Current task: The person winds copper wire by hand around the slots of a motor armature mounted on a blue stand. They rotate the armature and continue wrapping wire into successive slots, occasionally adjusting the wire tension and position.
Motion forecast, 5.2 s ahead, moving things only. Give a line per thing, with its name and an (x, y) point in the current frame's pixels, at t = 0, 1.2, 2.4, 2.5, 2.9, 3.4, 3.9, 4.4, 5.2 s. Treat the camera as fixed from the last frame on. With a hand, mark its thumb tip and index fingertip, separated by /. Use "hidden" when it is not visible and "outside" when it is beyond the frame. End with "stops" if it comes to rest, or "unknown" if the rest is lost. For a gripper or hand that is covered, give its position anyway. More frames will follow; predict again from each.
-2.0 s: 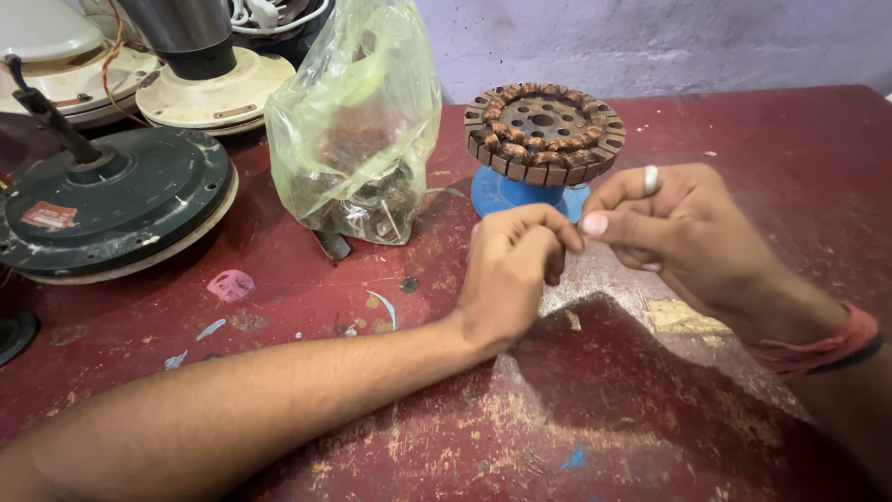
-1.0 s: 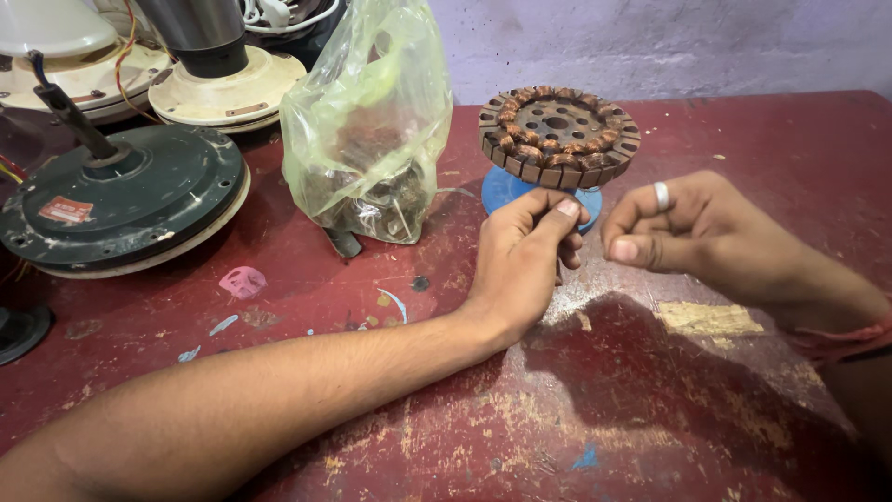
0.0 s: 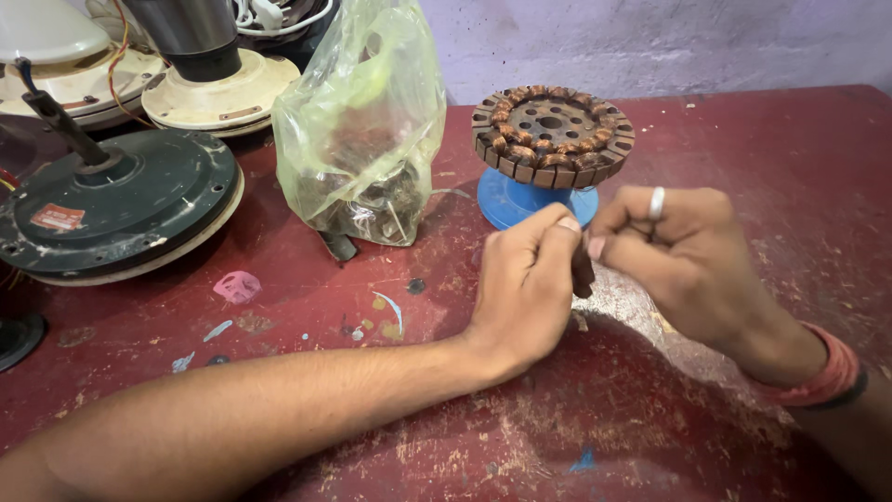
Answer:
left hand: (562, 219)/(571, 260) (554, 171)/(564, 207) (548, 171)/(561, 204) stops
right hand: (602, 241)/(591, 257) (602, 195)/(627, 218) (572, 203)/(595, 184) (576, 199)/(597, 184) (587, 181)/(589, 183) (578, 191)/(591, 184) (620, 163)/(645, 184) (594, 179)/(604, 192) (589, 192)/(582, 166)

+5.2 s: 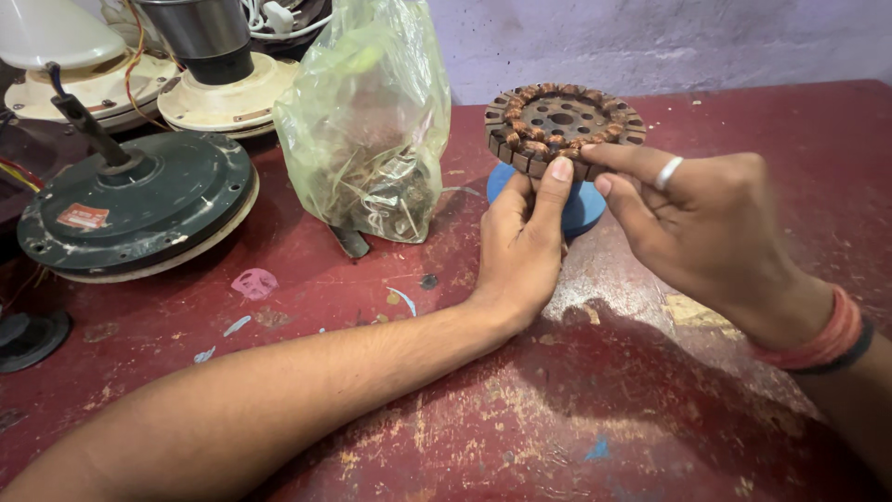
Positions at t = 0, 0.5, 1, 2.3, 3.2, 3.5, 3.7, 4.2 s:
left hand: (561, 164)/(573, 193) (562, 165)/(572, 197) (558, 166)/(569, 199) (588, 177)/(588, 200) (602, 185)/(598, 215) (583, 189)/(592, 215) (583, 194)/(584, 228) (598, 206)/(595, 230)
right hand: (606, 181)/(599, 155) (605, 160)/(611, 155) (586, 204)/(599, 199) (653, 154)/(669, 165) (621, 259)/(616, 273) (604, 252)/(631, 275) (620, 177)/(662, 227) (649, 159)/(650, 199)

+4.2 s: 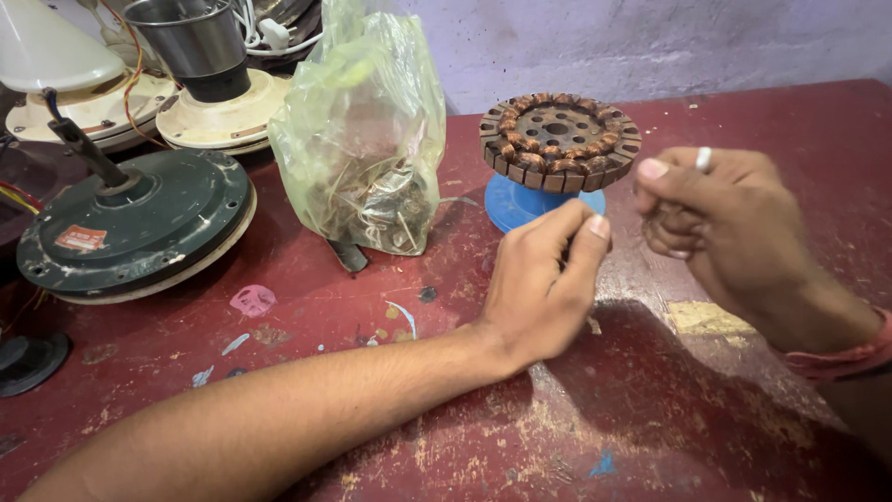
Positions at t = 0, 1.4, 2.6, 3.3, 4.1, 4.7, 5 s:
left hand: (600, 219)/(597, 242) (633, 240)/(627, 228) (607, 218)/(606, 219) (634, 236)/(623, 210) (605, 203)/(596, 233) (616, 211)/(601, 211) (600, 206)/(609, 201)
right hand: (650, 169)/(652, 209) (646, 206)/(635, 213) (625, 192)/(616, 229) (637, 182)/(614, 191) (631, 213)/(659, 257) (594, 261)/(618, 297) (582, 287)/(596, 314)

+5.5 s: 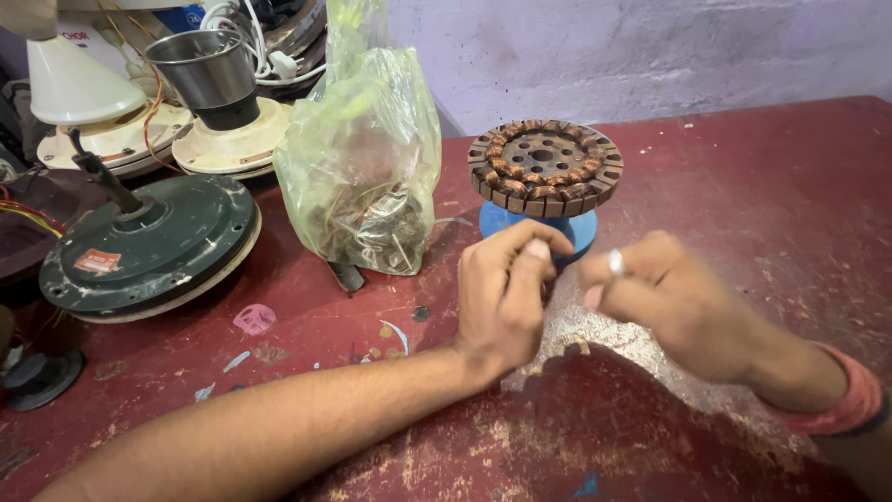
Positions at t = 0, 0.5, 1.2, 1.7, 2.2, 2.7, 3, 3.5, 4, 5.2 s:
round motor armature with copper windings: (545, 163) (545, 163) (545, 163) (545, 163) (545, 163) (545, 163) (545, 163) (545, 163) (545, 161) (552, 141)
blue plastic spool stand: (537, 223) (537, 223) (537, 223) (537, 223) (537, 223) (537, 223) (537, 223) (537, 223) (559, 232) (526, 196)
left hand: (545, 237)/(564, 245) (543, 239)/(562, 257) (585, 298)/(592, 262) (604, 269)/(594, 267) (572, 251)/(588, 241) (573, 266)/(586, 265) (581, 239)/(584, 241) (552, 235)/(561, 249) (543, 233)/(539, 254) (544, 211)/(560, 215)
right hand: (596, 292)/(636, 320) (623, 202)/(639, 228) (629, 211)/(629, 230) (636, 296)/(668, 310) (616, 252)/(616, 275) (627, 245)/(636, 268) (597, 291)/(627, 321) (610, 237)/(597, 270) (600, 173)/(590, 215) (578, 191)/(572, 228)

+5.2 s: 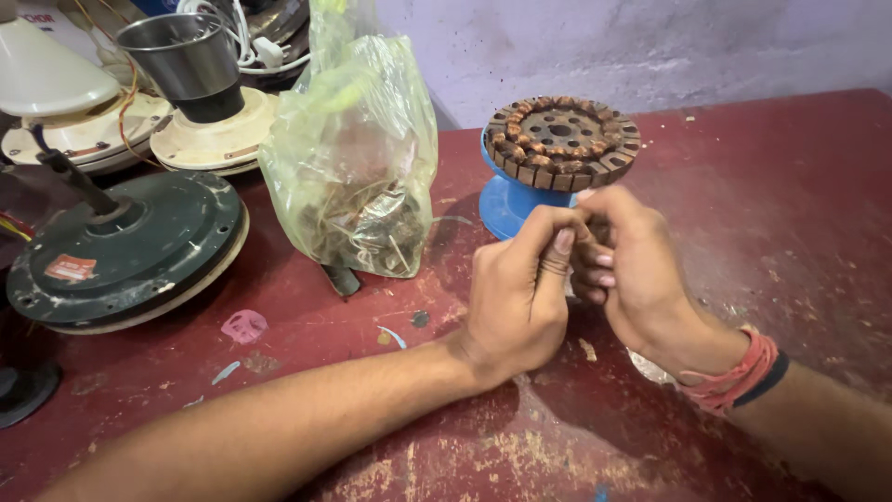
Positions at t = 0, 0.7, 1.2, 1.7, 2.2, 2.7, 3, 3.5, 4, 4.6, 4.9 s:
blue plastic spool stand: (531, 201) (531, 201) (531, 201) (531, 201) (531, 201) (531, 201) (531, 201) (531, 201) (539, 218) (511, 231) (511, 231)
small bundle of thin copper wire: (581, 233) hidden hidden (607, 246) (571, 247) (540, 248) (524, 248) hidden hidden hidden hidden
left hand: (564, 221)/(579, 224) (552, 208)/(548, 234) (552, 207)/(562, 207) (597, 256)/(598, 243) (554, 201)/(606, 256) (523, 202)/(551, 203) (515, 184)/(523, 218) (559, 197)/(560, 237) (564, 222)/(520, 229) (548, 205)/(519, 241) (558, 212)/(554, 239)
right hand: (592, 196)/(587, 235) (605, 219)/(634, 261) (559, 257)/(586, 298) (605, 198)/(590, 212) (636, 207)/(631, 224) (535, 300)/(528, 251) (551, 276)/(545, 232) (534, 318)/(540, 287) (503, 475)/(450, 421) (454, 429)/(448, 421) (499, 319)/(499, 315)

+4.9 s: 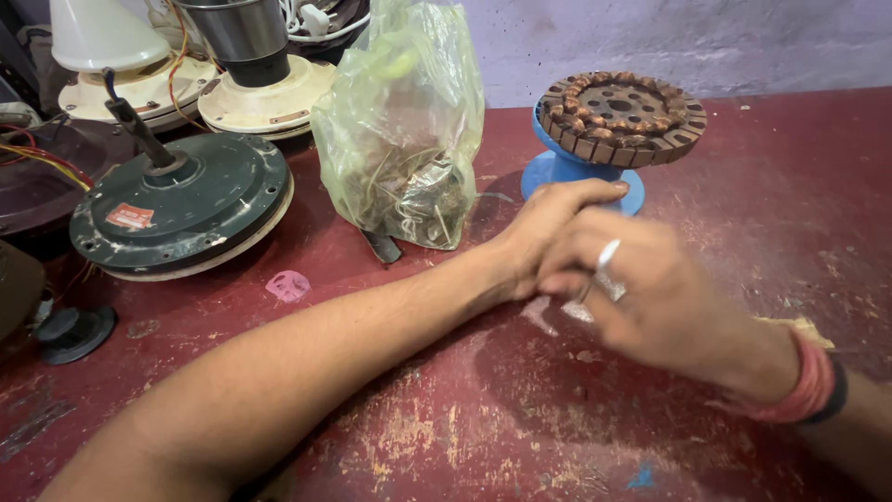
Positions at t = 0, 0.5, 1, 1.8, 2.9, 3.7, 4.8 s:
left hand: (612, 185)/(605, 212) (593, 182)/(619, 211) (570, 165)/(588, 201) (588, 201)/(604, 201) (552, 154)/(567, 186) (612, 178)/(598, 235) (610, 175)/(625, 215)
right hand: (552, 284)/(553, 280) (609, 257)/(594, 239) (595, 258)/(591, 209) (586, 280)/(589, 260) (673, 267)/(636, 238) (715, 350)/(662, 300) (620, 236)/(621, 229)

